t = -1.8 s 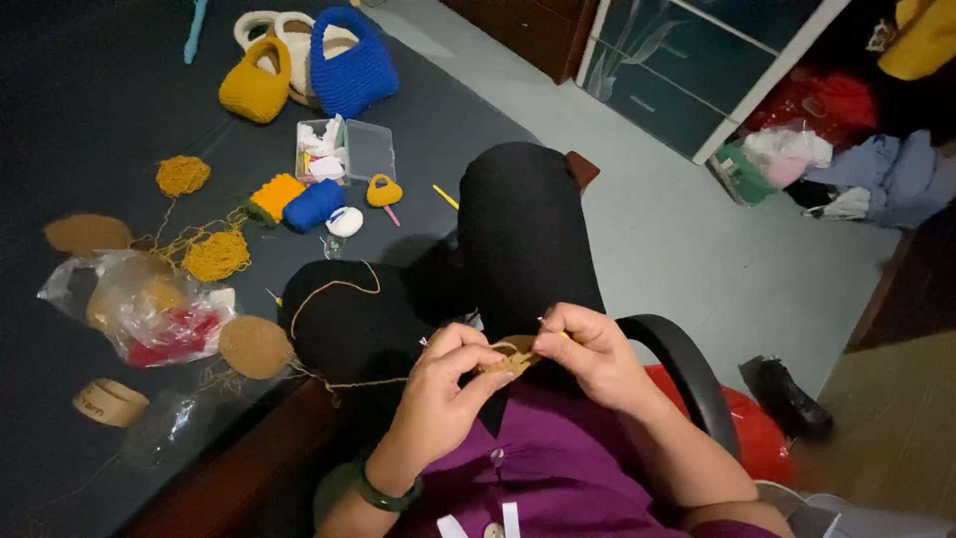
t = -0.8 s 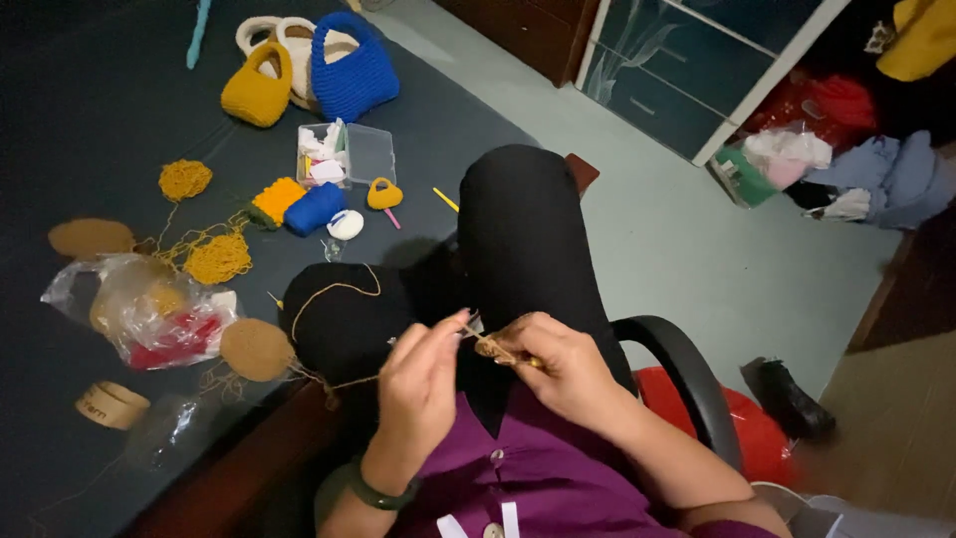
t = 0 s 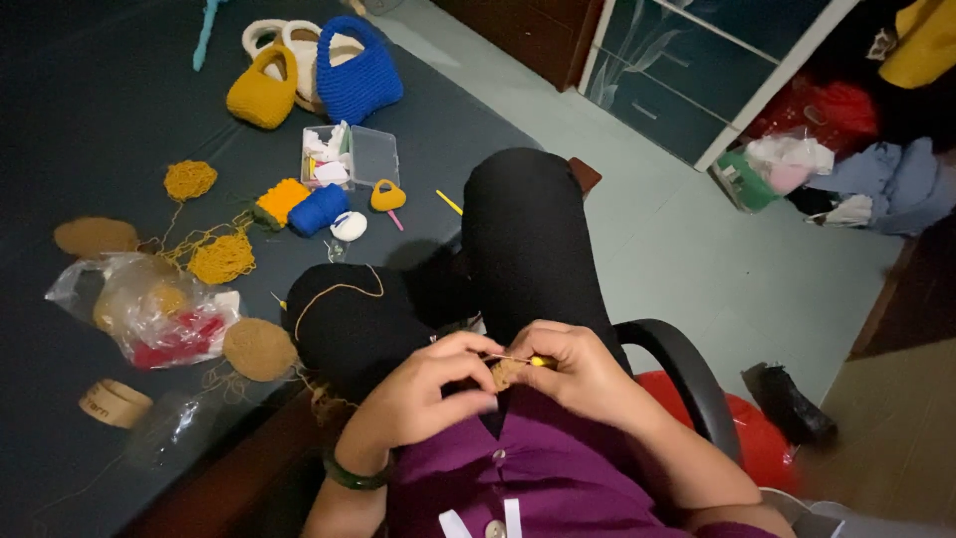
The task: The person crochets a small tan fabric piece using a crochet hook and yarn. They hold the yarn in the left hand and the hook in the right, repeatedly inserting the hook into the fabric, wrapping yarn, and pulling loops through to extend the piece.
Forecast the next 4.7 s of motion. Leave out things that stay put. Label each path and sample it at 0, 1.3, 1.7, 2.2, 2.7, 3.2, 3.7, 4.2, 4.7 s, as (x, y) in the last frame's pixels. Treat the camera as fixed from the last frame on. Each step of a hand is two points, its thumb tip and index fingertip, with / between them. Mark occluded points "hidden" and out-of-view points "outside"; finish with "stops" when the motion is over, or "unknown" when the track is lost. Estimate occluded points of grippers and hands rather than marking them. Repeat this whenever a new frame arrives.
small tan crochet piece: (503, 372) (484, 373) (479, 375) (472, 391) (475, 392) (503, 400) (515, 409) (516, 391) (524, 385)
yellow-handled crochet hook: (536, 362) (513, 354) (513, 351) (509, 349) (511, 350) (505, 352) (541, 334) (558, 351) (551, 365)
tan yarn strand: (344, 402) (365, 394) (355, 394) (349, 396) (349, 395) (363, 397) (369, 398) (377, 394) (371, 390)
left hand: (492, 401)/(492, 399) (487, 351)/(479, 306) (471, 347)/(464, 304) (462, 350)/(469, 345) (463, 352)/(470, 323) (493, 363)/(495, 354) (504, 366)/(489, 360) (509, 376)/(505, 328) (494, 362)/(488, 331)
right hand: (503, 373)/(507, 373) (508, 360)/(504, 355) (507, 358)/(507, 347) (509, 358)/(513, 358) (509, 359)/(517, 359) (516, 359)/(500, 346) (551, 339)/(540, 334) (532, 354)/(540, 368) (515, 385)/(523, 370)

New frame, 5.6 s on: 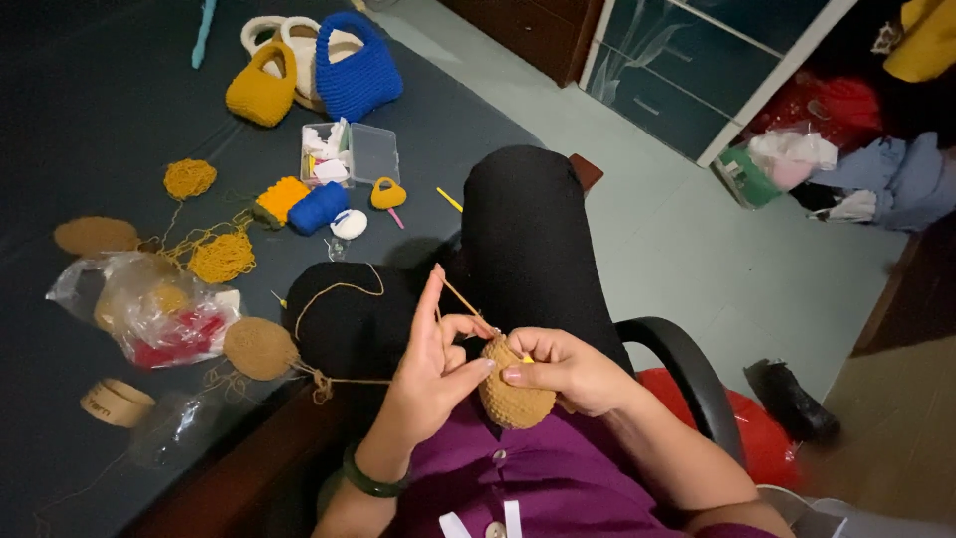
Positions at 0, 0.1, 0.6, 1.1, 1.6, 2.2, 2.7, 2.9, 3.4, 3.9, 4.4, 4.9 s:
small tan crochet piece: (514, 389) (516, 390) (510, 404) (500, 379) (506, 331) (502, 382) (495, 359) (489, 392) (498, 385) (500, 345) (487, 318) (487, 317)
yellow-handled crochet hook: (526, 359) (526, 360) (514, 358) (506, 351) (512, 340) (506, 348) (502, 355) (501, 358) (500, 359) hidden hidden hidden
tan yarn strand: (364, 381) (365, 379) (365, 376) (365, 378) (367, 401) (371, 391) (368, 394) (363, 398) (367, 395) (376, 390) stops
left hand: (488, 362)/(438, 271) (489, 363)/(432, 270) (489, 370)/(445, 277) (489, 364)/(465, 285) (500, 370)/(484, 374) (493, 355)/(491, 316) (492, 368)/(488, 323) (478, 368)/(481, 323) (479, 372)/(476, 325) (478, 366)/(478, 327) (484, 356)/(470, 337) (492, 358)/(461, 327)
right hand: (504, 377)/(509, 373) (504, 376)/(516, 374) (512, 363)/(504, 349) (519, 358)/(507, 347) (526, 350)/(515, 338) (515, 359)/(500, 348) (509, 362)/(498, 357) (511, 361)/(493, 355) (540, 357)/(501, 360) (544, 354)/(498, 348) (510, 360)/(491, 342) (510, 360)/(500, 352)

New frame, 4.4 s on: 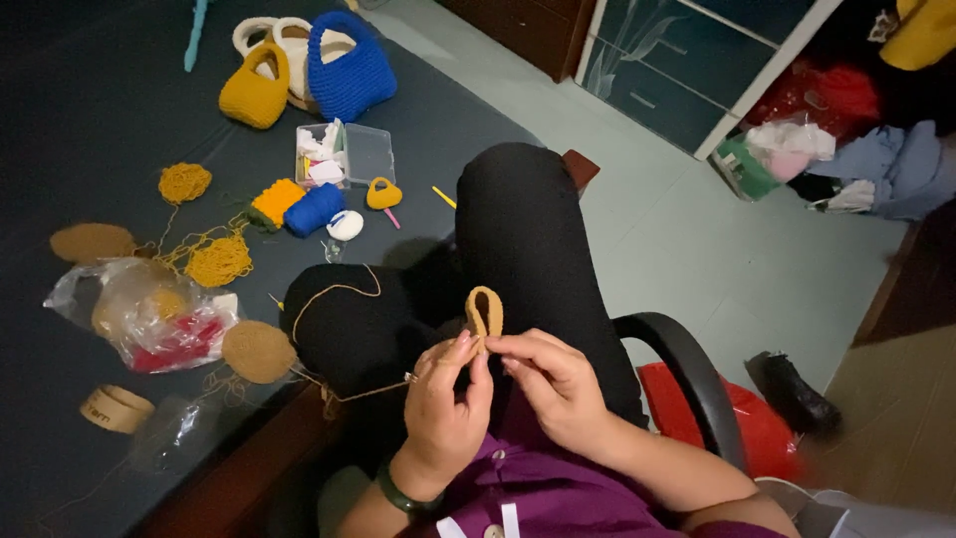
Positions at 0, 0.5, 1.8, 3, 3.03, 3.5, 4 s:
small tan crochet piece: (484, 318) (484, 318) (461, 347) (483, 376) (484, 370) (491, 395) (480, 412)
left hand: (481, 356)/(467, 338) (489, 359)/(458, 329) (460, 356)/(454, 319) (474, 368)/(495, 334) (475, 368)/(500, 336) (480, 365)/(474, 306) (469, 367)/(488, 315)
right hand: (508, 360)/(488, 342) (507, 360)/(497, 352) (506, 357)/(477, 341) (507, 366)/(485, 359) (509, 363)/(489, 356) (517, 356)/(518, 324) (522, 354)/(525, 318)

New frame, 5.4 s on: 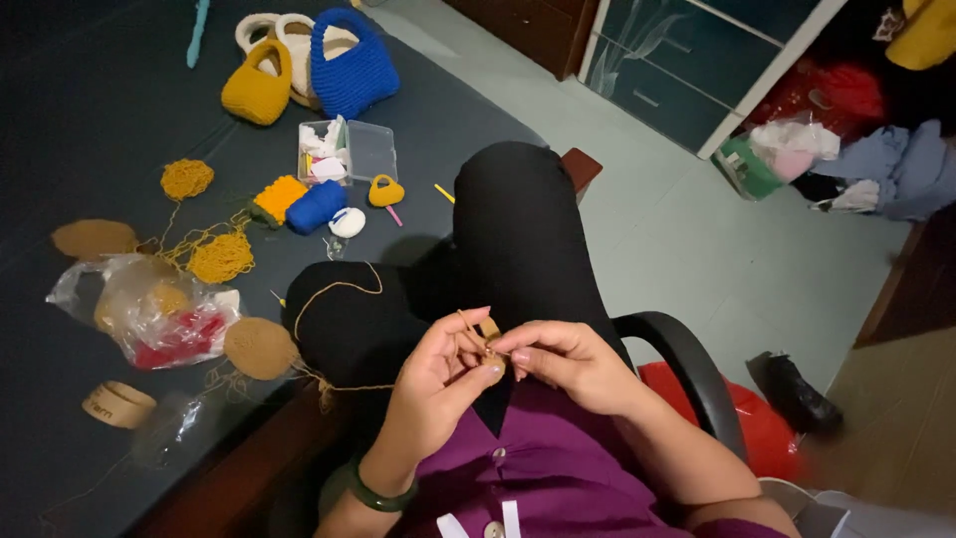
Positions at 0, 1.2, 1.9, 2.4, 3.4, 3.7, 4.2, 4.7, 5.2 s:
small tan crochet piece: (491, 353) (446, 318) (483, 369) (451, 331) (473, 337) (463, 344) (473, 375) (461, 331) (490, 352)
tan yarn strand: (364, 387) (364, 380) (360, 383) (365, 376) (368, 376) (362, 377) (355, 375) (372, 368) (364, 369)
left hand: (498, 365)/(489, 312) (471, 350)/(478, 332) (481, 361)/(461, 302) (473, 356)/(463, 317) (490, 353)/(454, 302) (477, 351)/(440, 299) (465, 357)/(449, 301) (488, 357)/(509, 329) (487, 357)/(496, 323)
right hand: (516, 356)/(493, 349) (506, 353)/(488, 345) (515, 351)/(494, 345) (541, 349)/(494, 350) (503, 355)/(500, 351) (509, 352)/(484, 340) (508, 357)/(481, 347) (509, 347)/(509, 338) (509, 352)/(514, 321)

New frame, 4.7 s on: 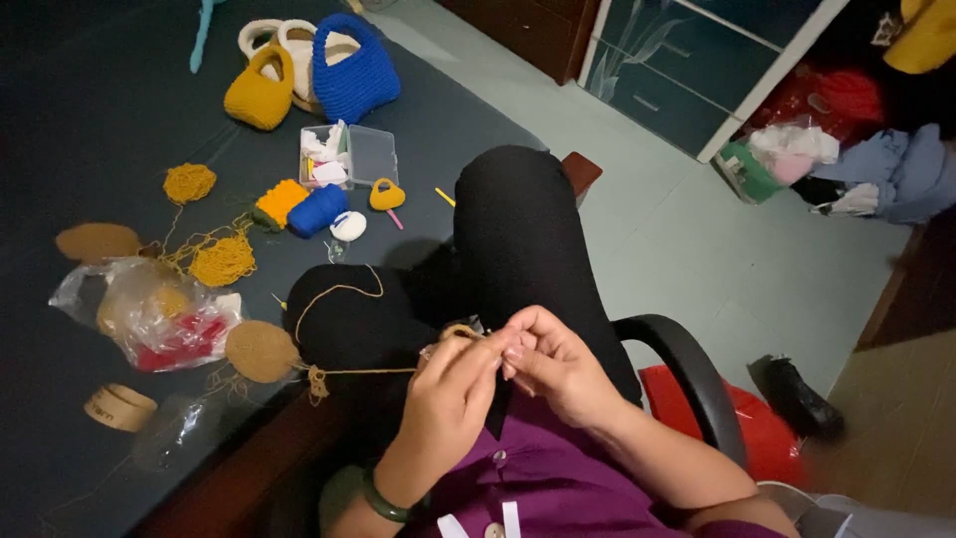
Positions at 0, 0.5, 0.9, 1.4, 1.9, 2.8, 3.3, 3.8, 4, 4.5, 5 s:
small tan crochet piece: (462, 333) (490, 354) (490, 391) (476, 406) (464, 410) (476, 401) (500, 380) (486, 383) (484, 386) (472, 372) (483, 370)
yellow-handled crochet hook: hidden hidden (503, 348) (529, 349) (534, 348) (516, 358) (497, 360) (505, 362) hidden hidden hidden
tan yarn strand: (372, 371) (364, 371) (364, 377) (360, 381) (355, 382) (361, 382) stops
left hand: (488, 359)/(509, 332) (487, 359)/(496, 325) (489, 360)/(482, 315) (483, 371)/(483, 316) (470, 373)/(483, 321) (473, 379)/(486, 327) (502, 381)/(494, 320) (496, 378)/(487, 321) (490, 380)/(483, 324) (483, 368)/(472, 319) (485, 366)/(456, 313)
right hand: (509, 349)/(509, 340) (510, 354)/(514, 323) (513, 355)/(524, 315) (520, 356)/(532, 315) (528, 354)/(537, 311) (521, 359)/(510, 335) (514, 359)/(491, 356) (520, 360)/(499, 358) (535, 356)/(502, 365) (533, 352)/(492, 356) (514, 359)/(488, 353)

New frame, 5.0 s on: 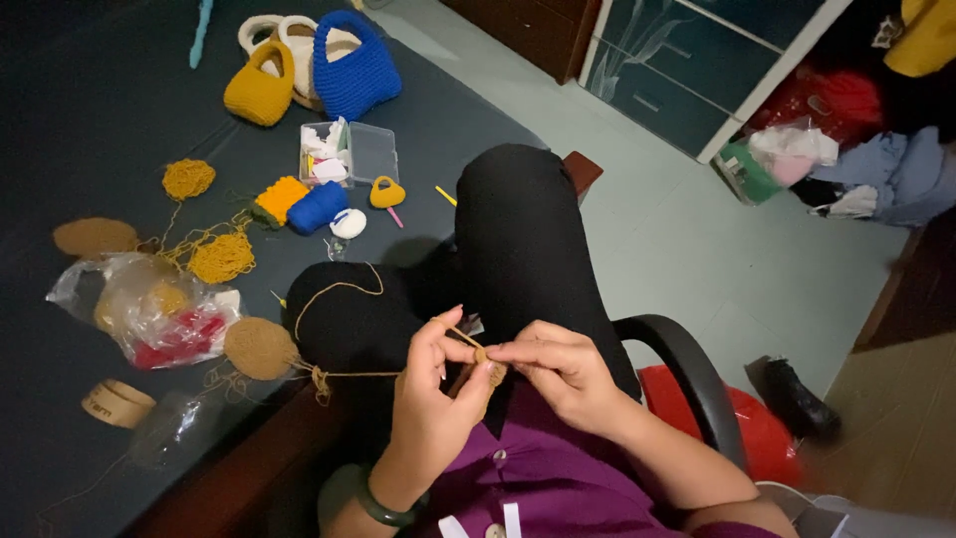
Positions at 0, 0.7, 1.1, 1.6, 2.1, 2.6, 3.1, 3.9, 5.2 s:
small tan crochet piece: (485, 369) (486, 348) (489, 370) (479, 377) (477, 388) hidden hidden (468, 424) (486, 390)
yellow-handled crochet hook: hidden hidden hidden hidden (502, 356) hidden hidden (536, 353) (501, 358)
left hand: (488, 366)/(460, 312) (493, 353)/(482, 328) (490, 355)/(469, 308) (480, 356)/(460, 303) (479, 365)/(480, 322) (492, 357)/(512, 336) (490, 360)/(511, 333) (484, 387)/(505, 337) (505, 378)/(495, 314)
right hand: (517, 359)/(492, 352) (513, 347)/(512, 347) (513, 350)/(509, 346) (522, 346)/(494, 339) (519, 355)/(492, 354) (513, 344)/(515, 346) (520, 349)/(526, 316) (533, 359)/(533, 306) (517, 363)/(490, 352)

